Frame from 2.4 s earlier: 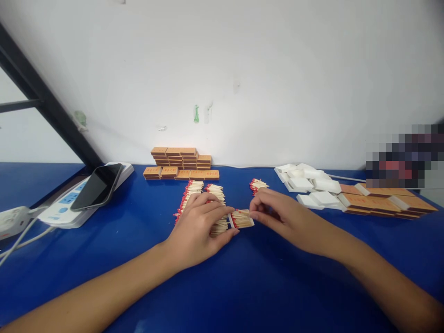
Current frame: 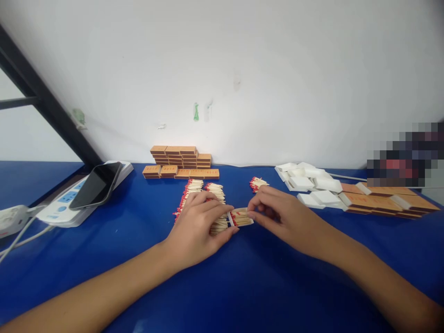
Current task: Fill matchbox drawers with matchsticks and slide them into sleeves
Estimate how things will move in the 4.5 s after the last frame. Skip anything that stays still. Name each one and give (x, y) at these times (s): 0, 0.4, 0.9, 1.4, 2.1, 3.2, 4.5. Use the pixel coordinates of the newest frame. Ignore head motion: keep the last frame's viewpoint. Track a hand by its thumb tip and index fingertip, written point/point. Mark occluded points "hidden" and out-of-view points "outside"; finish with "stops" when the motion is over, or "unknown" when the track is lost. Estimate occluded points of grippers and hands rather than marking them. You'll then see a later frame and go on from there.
red-tipped matchstick: hidden hidden hidden (261, 197) (241, 212) hidden hidden
red-tipped matchstick: hidden hidden hidden hidden hidden (262, 196) (244, 216)
right hand: (251, 211)/(253, 216) (250, 211)/(252, 217) (265, 193)/(269, 195) (266, 195)/(267, 198) (249, 213)/(249, 217) (266, 194)/(268, 197) (250, 214)/(253, 218)

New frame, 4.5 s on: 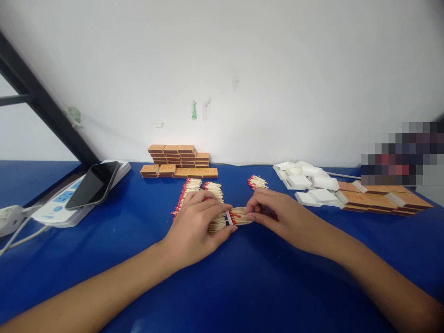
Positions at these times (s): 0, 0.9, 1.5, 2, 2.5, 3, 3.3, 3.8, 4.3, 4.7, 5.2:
red-tipped matchstick: hidden hidden hidden (261, 193) (262, 199) (256, 194) (245, 206) (241, 212) hidden hidden hidden
right hand: (248, 212)/(252, 217) (241, 221)/(243, 226) (249, 214)/(236, 220) (267, 193)/(263, 194) (261, 195)/(264, 199) (254, 191)/(258, 198) (248, 205)/(248, 209) (244, 211)/(242, 213) (256, 194)/(269, 200) (261, 194)/(266, 197) (261, 194)/(264, 198)

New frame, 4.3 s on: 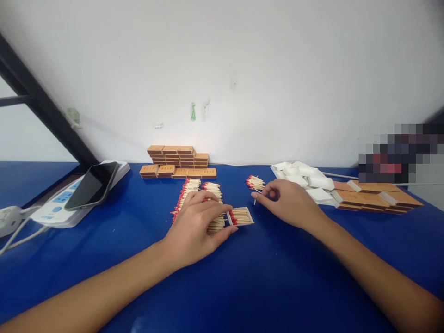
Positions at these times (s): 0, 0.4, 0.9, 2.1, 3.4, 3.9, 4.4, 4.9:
white matchbox drawer: (240, 216) (241, 218) (240, 217) (238, 218) (239, 214) (239, 216) (228, 201) (225, 195)
orange matchbox sleeve: (201, 155) (201, 155) (201, 155) (201, 155) (201, 155) (201, 155) (220, 150) (244, 190)
red-tipped matchstick: (255, 200) (253, 195) (250, 195) (240, 216) hidden hidden hidden hidden
left hand: (234, 227)/(236, 211) (235, 229)/(237, 212) (234, 228)/(235, 211) (234, 227)/(236, 211) (232, 223)/(234, 208) (231, 225)/(234, 210) (222, 210)/(221, 195) (220, 204)/(219, 190)
right hand: (254, 194)/(267, 200) (259, 194)/(263, 196) (259, 194)/(262, 198) (242, 217)/(242, 221) (251, 204)/(252, 210) (220, 164)/(223, 166) (224, 150)/(226, 157) (250, 189)/(254, 198)

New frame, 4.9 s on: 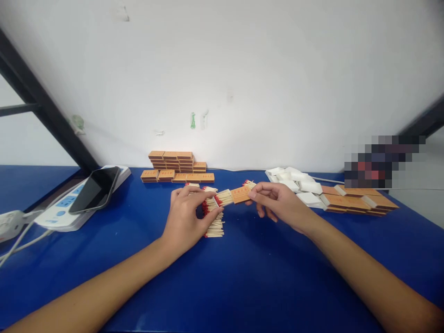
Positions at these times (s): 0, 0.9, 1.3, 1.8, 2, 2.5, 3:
orange matchbox sleeve: (241, 194) (229, 211) (228, 204) (207, 176) (187, 173) (180, 174) (179, 174)
left hand: (218, 208)/(217, 195) (228, 231)/(225, 199) (225, 216)/(224, 198) (180, 173)/(177, 165) (155, 175)/(146, 167) (154, 180)/(145, 172) (154, 179)/(145, 169)
right hand: (246, 193)/(250, 202) (237, 207)/(222, 197) (237, 205)/(227, 195) (211, 185)/(211, 175) (192, 180)/(194, 174) (181, 180)/(187, 177) (175, 181)/(184, 175)

